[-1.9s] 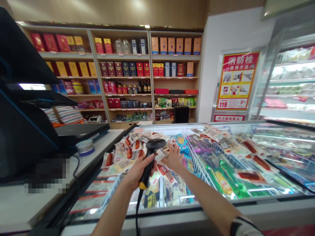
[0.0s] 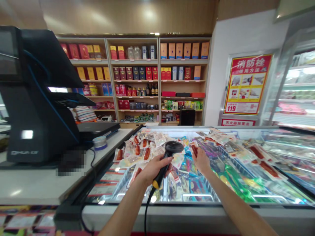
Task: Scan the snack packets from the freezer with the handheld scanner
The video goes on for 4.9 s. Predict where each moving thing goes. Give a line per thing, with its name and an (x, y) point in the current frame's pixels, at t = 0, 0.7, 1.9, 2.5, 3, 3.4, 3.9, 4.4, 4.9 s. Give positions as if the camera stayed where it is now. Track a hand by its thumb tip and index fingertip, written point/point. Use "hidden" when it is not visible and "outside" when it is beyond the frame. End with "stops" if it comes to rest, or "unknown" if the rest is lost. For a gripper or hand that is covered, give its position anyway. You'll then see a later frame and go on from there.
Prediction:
black and yellow barcode scanner: (168, 158) (170, 155) (166, 151) (170, 152) (171, 158) (171, 159) (172, 159) (175, 159) (177, 157)
small red sausage packet: (194, 150) (193, 149) (189, 153) stops
clear packet of dark snack: hidden hidden (195, 139) (199, 146) (201, 156) (201, 158) (203, 156) (204, 150) (202, 148)
left hand: (171, 158)/(171, 163) (174, 156)/(173, 160) (169, 148)/(169, 152) (173, 151)/(172, 156) (175, 157)/(175, 161) (176, 158)/(175, 162) (176, 158)/(175, 163) (178, 158)/(178, 162) (179, 158)/(180, 161)
right hand: (194, 152)/(196, 149) (193, 151)/(195, 149) (195, 140)/(197, 139) (201, 150)/(201, 144) (204, 154)/(206, 154) (203, 158)/(202, 156) (202, 158)/(205, 154) (206, 155)/(206, 147) (204, 154)/(203, 146)

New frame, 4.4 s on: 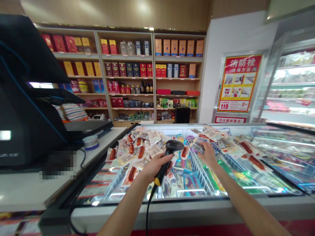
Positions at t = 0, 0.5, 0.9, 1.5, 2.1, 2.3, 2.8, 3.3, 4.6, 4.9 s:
black and yellow barcode scanner: (168, 157) (170, 155) (166, 152) (162, 152) (171, 144) (171, 145) (167, 148) (167, 147) (155, 146) (156, 145)
clear packet of dark snack: (197, 147) (195, 146) (195, 147) (177, 144) (183, 147) (183, 147) (183, 147) hidden hidden hidden
whitish snack packet: hidden hidden hidden (216, 136) (208, 133) (204, 134) (192, 142) (190, 144) (178, 142) (166, 144)
left hand: (172, 156)/(172, 160) (173, 156)/(174, 159) (168, 154)/(169, 157) (165, 151)/(165, 156) (173, 141)/(172, 146) (173, 143)/(173, 147) (169, 147)/(171, 150) (169, 147)/(170, 150) (158, 145)/(159, 150) (159, 144)/(160, 150)
right hand: (200, 152)/(199, 144) (198, 151)/(197, 143) (197, 151)/(197, 143) (179, 142)/(181, 138) (209, 139)/(212, 132) (207, 140)/(208, 133) (196, 150)/(198, 139) (194, 153)/(195, 141) (180, 146)/(182, 141) (166, 143)/(169, 138)

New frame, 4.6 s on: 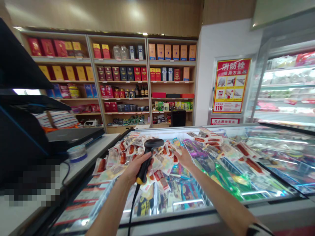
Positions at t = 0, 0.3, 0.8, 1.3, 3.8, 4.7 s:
black and yellow barcode scanner: (148, 155) (149, 154) (154, 152) (156, 155) (155, 159) (158, 157)
whitish snack packet: (174, 148) (162, 151) hidden hidden hidden hidden
slim red sausage packet: (199, 140) (199, 140) (199, 140) (199, 148) hidden hidden
left hand: (152, 154)/(152, 159) (152, 153)/(154, 159) (157, 155)/(158, 161) (157, 157)/(160, 162) (158, 159)/(160, 164) (159, 157)/(160, 161)
right hand: (176, 152)/(179, 146) (162, 150)/(165, 144) (193, 131)/(196, 128) (195, 143)/(194, 140) (204, 224)/(194, 214) (191, 145)/(193, 147)

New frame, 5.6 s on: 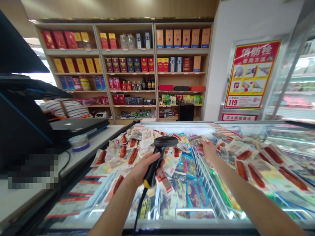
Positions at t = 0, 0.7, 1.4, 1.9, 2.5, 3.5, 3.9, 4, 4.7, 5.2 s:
black and yellow barcode scanner: (158, 155) (163, 156) (167, 147) (153, 141) (160, 145) (167, 149) (172, 150) (171, 150) (215, 145) (225, 150)
clear packet of brown snack: (197, 142) (200, 138) (202, 136) (178, 139) hidden hidden hidden hidden hidden hidden
left hand: (159, 154)/(161, 160) (165, 158)/(167, 161) (168, 147)/(170, 151) (156, 140)/(157, 143) (163, 144)/(165, 149) (170, 147)/(170, 152) (177, 150)/(175, 155) (177, 150)/(176, 155) (205, 145)/(203, 144) (190, 147)/(191, 147)
right hand: (201, 139)/(203, 140) (203, 138)/(207, 139) (205, 137)/(208, 138) (185, 135)/(187, 134) (197, 149)/(196, 143) (197, 143)/(199, 136) (195, 142)/(197, 138) (194, 143)/(196, 139) (213, 139)/(210, 142) (218, 143)/(219, 151)

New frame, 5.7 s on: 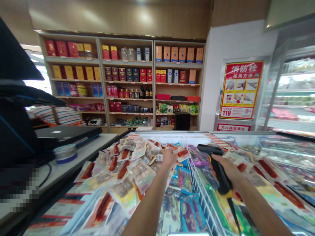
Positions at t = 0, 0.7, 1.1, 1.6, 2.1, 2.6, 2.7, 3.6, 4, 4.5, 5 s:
black and yellow barcode scanner: (218, 165) (210, 168) (209, 169) (205, 166) (163, 161) (156, 157) (157, 157) (159, 161) (162, 165) (163, 167) (141, 155)
small red sausage packet: (182, 153) (172, 149) hidden hidden hidden hidden hidden hidden hidden hidden hidden
clear packet of dark snack: hidden hidden hidden hidden hidden (208, 163) (208, 163) (197, 150) (200, 150) (196, 151) (186, 144)
left hand: (176, 156)/(180, 154) (178, 165)/(178, 153) (179, 160)/(177, 157) (175, 163)/(176, 156) (165, 152)/(168, 158) (154, 148)/(162, 157) (156, 149)/(162, 157) (162, 156)/(165, 166) (162, 159)/(167, 168) (165, 162)/(168, 173) (144, 149)/(146, 155)
right hand: (213, 157)/(212, 163) (205, 160)/(204, 163) (205, 162)/(204, 166) (203, 159)/(200, 162) (174, 161)/(174, 158) (207, 166)/(208, 159) (207, 168)/(211, 158) (192, 153)/(202, 149) (193, 153)/(203, 149) (192, 155)/(200, 148) (182, 147)/(193, 141)

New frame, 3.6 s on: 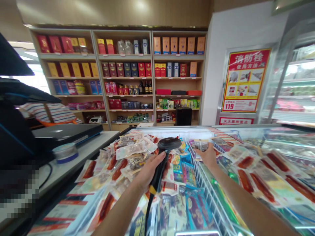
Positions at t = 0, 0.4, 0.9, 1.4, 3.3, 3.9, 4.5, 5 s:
black and yellow barcode scanner: (162, 159) (165, 163) (167, 165) (142, 153) (160, 160) (163, 159) (158, 159) (146, 152)
clear packet of dark snack: (201, 146) (203, 145) (199, 146) (189, 140) hidden hidden hidden hidden
small red sausage packet: (213, 150) (213, 150) (213, 150) (213, 150) (200, 152) (198, 143) (195, 144) (191, 145)
left hand: (165, 153)/(169, 164) (166, 157)/(171, 166) (169, 160)/(172, 171) (146, 146)/(148, 153) (165, 155)/(167, 167) (166, 157)/(169, 169) (160, 155)/(162, 165) (148, 148)/(153, 157)
right hand: (196, 149)/(205, 144) (197, 148)/(207, 144) (195, 151)/(203, 143) (185, 142)/(195, 136) (197, 155)/(200, 151) (198, 149)/(200, 139) (196, 150)/(197, 140) (190, 149)/(192, 141)

